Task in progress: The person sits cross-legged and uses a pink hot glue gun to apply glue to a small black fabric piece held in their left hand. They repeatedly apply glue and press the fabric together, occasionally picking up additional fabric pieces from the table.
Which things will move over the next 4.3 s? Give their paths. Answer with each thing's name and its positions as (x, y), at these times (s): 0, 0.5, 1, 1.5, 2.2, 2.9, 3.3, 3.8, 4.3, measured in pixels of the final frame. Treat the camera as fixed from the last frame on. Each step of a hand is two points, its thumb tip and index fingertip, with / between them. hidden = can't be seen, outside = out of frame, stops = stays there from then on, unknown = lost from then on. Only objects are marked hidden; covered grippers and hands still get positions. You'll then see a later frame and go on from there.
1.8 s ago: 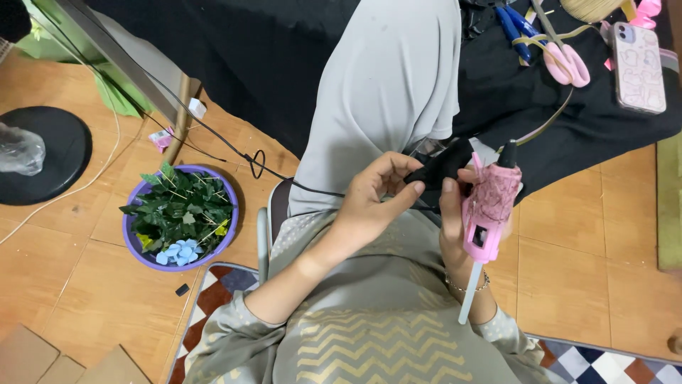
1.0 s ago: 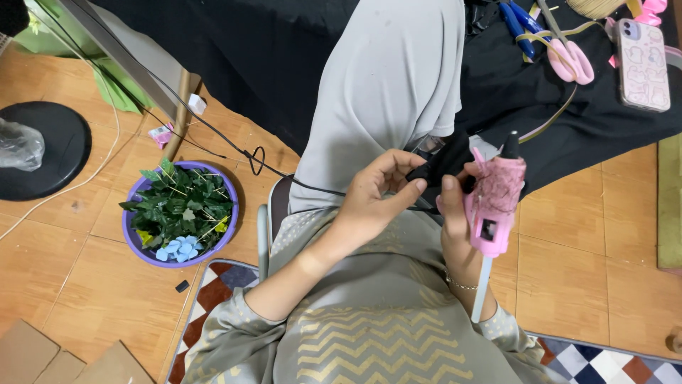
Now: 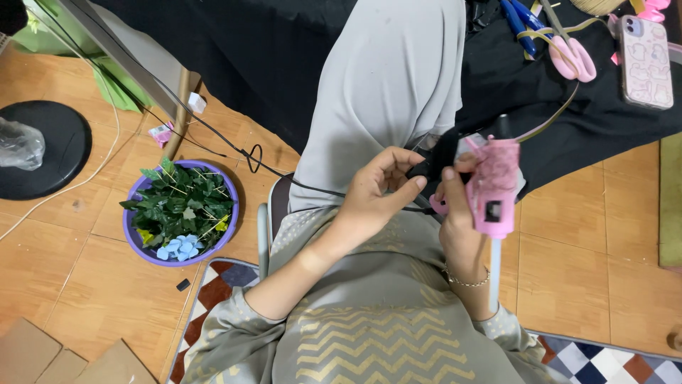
pink hot glue gun: (493, 183) (473, 192) (480, 187) (491, 168) (484, 172) (502, 179) (482, 193) (465, 196) (477, 176)
black fabric piece: (434, 162) (429, 168) (428, 171) (439, 175) (439, 177) (439, 179) (427, 181) (416, 179) (421, 184)
left hand: (420, 180)/(422, 163) (422, 183)/(426, 164) (422, 183)/(425, 165) (425, 189)/(431, 173) (425, 192)/(435, 175) (424, 190)/(431, 172) (420, 189)/(428, 173) (421, 182)/(422, 175) (418, 185)/(419, 178)
right hand: (450, 166)/(466, 166) (439, 172)/(447, 169) (437, 175)/(437, 169) (457, 171)/(460, 159) (441, 178)/(444, 170) (448, 173)/(463, 164) (442, 177)/(447, 171) (434, 179)/(433, 178) (431, 190)/(432, 177)

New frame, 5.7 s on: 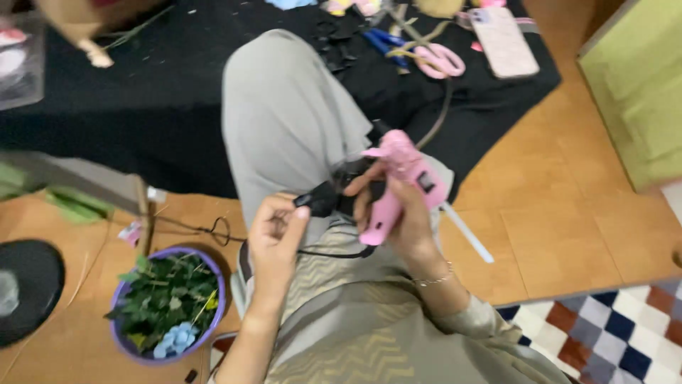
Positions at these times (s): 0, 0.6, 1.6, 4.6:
pink hot glue gun: (406, 175) (413, 171) (408, 183) (472, 185)
black fabric piece: (319, 198) (344, 199) (360, 203) hidden
left hand: (303, 207)/(296, 211) (334, 203)/(329, 199) (345, 211)/(340, 208) unknown
right hand: (396, 180)/(356, 184) (373, 191)/(366, 171) (367, 201)/(365, 195) (443, 192)/(431, 207)

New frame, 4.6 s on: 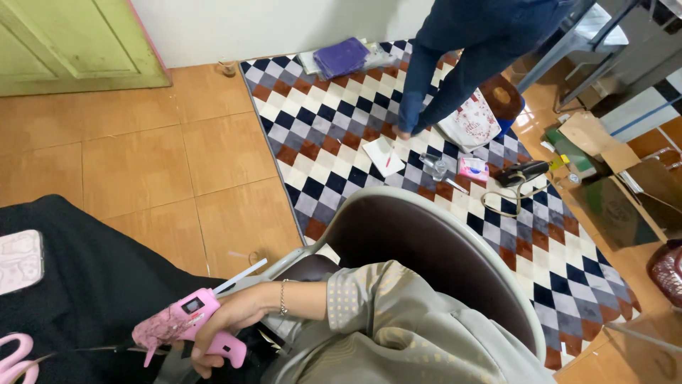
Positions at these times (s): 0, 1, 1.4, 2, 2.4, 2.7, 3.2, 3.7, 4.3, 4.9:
pink hot glue gun: (183, 323) (187, 318) (171, 325) (167, 357) (175, 342) (171, 334) (169, 325) (173, 345) (172, 339) outside
right hand: (195, 357)/(215, 360) (198, 350)/(215, 357) (185, 360)/(163, 357) outside (194, 370)/(181, 368) (188, 357)/(169, 371) (196, 330)/(189, 338) (196, 345)/(188, 361) (192, 344)/(184, 359) outside

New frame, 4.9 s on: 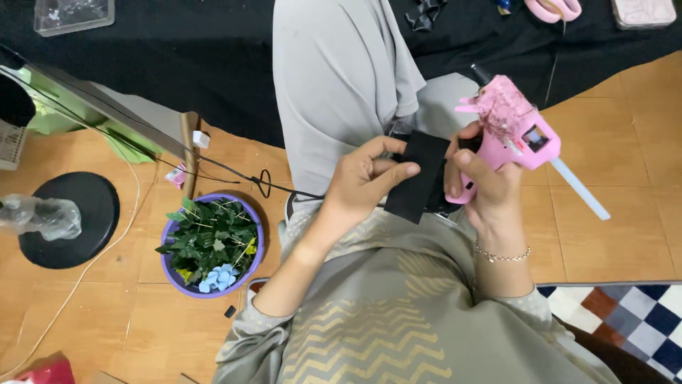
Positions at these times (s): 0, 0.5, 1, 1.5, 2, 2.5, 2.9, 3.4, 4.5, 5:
pink hot glue gun: (509, 126) (503, 135) (477, 158) (431, 172) (429, 172) (431, 169) (434, 172) (425, 177) (427, 174) (431, 163)
black fabric piece: (417, 176) (412, 182) (354, 156) (354, 160) (355, 162) (352, 163) (344, 161) (340, 161) (340, 167) (344, 165)
left hand: (408, 169)/(409, 155) (407, 181)/(416, 173) (342, 158)/(346, 142) (341, 162)/(347, 146) (339, 164)/(346, 150) (340, 162)/(346, 147) (331, 158)/(338, 145) (328, 158)/(336, 146) (327, 155)/(336, 140) (332, 159)/(340, 147)
right hand: (458, 155)/(468, 136) (440, 163)/(459, 147) (429, 189)/(435, 170) (409, 190)/(412, 190) (410, 188)/(410, 190) (414, 191)/(423, 198) (413, 188)/(425, 200) (409, 195)/(415, 197) (412, 192)/(420, 201) (412, 181)/(412, 184)

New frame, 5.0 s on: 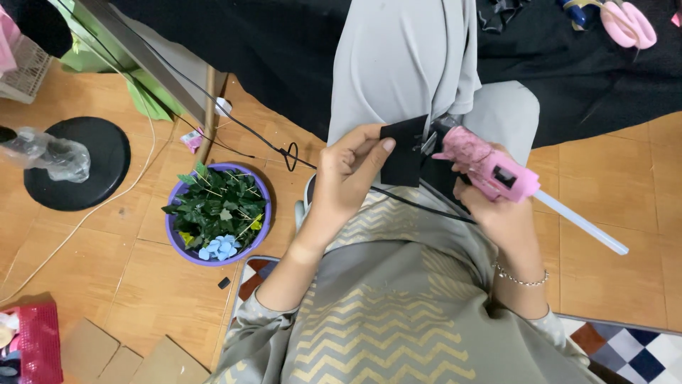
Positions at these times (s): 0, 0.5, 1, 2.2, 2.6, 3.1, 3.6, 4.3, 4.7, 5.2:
pink hot glue gun: (486, 165) (512, 163) (498, 166) (490, 174) (502, 177) (499, 184) (492, 180) (481, 167) (492, 168) (482, 173)
black fabric piece: (403, 151) (432, 196) (430, 199) (425, 208) (424, 210) (415, 212) (416, 212) (418, 198) (420, 198) (414, 191)
left hand: (391, 143)/(401, 132) (421, 186)/(421, 172) (426, 185)/(434, 179) (433, 189)/(438, 190) (431, 184)/(436, 190) (430, 181)/(436, 192) (432, 182)/(438, 191) (434, 181)/(435, 185) (433, 174)/(436, 178) (429, 188)/(432, 182)
right hand: (461, 180)/(461, 183) (465, 177)/(470, 175) (466, 185)/(462, 176) (439, 185)/(455, 210) (436, 181)/(445, 176) (453, 197)/(452, 175) (436, 198)/(442, 182) (426, 182)/(435, 187) (439, 181)/(444, 182) (432, 177)/(437, 182)

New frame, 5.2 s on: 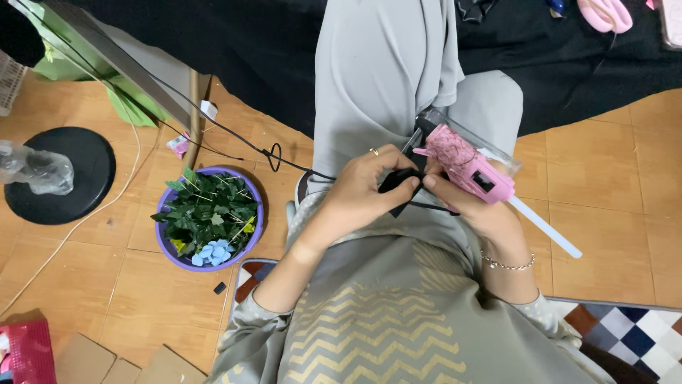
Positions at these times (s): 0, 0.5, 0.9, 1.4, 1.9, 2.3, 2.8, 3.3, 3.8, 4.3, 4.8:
pink hot glue gun: (467, 164) (463, 166) (461, 166) (465, 165) (475, 162) (471, 163) (471, 162) (472, 159) (475, 154) (485, 149) (470, 162)
black fabric piece: (401, 186) (398, 186) (397, 187) (400, 190) (402, 194) (400, 189) (404, 189) (407, 185) (407, 177) (415, 165) (401, 178)
left hand: (414, 182)/(417, 176) (415, 189)/(417, 176) (415, 191)/(416, 177) (413, 183)/(415, 171) (412, 180)/(415, 175) (410, 173)/(411, 175) (416, 173)/(418, 162) (415, 168)/(414, 152) (389, 157)/(395, 172) (400, 171)/(390, 192) (418, 182)/(417, 159)
right hand: (418, 171)/(423, 175) (416, 181)/(421, 179) (412, 182)/(422, 183) (418, 177)/(425, 180) (424, 177)/(429, 186) (427, 175)/(437, 195) (427, 172)/(436, 189) (429, 172)/(436, 184) (435, 167)/(440, 171) (441, 160)/(446, 159) (424, 174)/(433, 183)

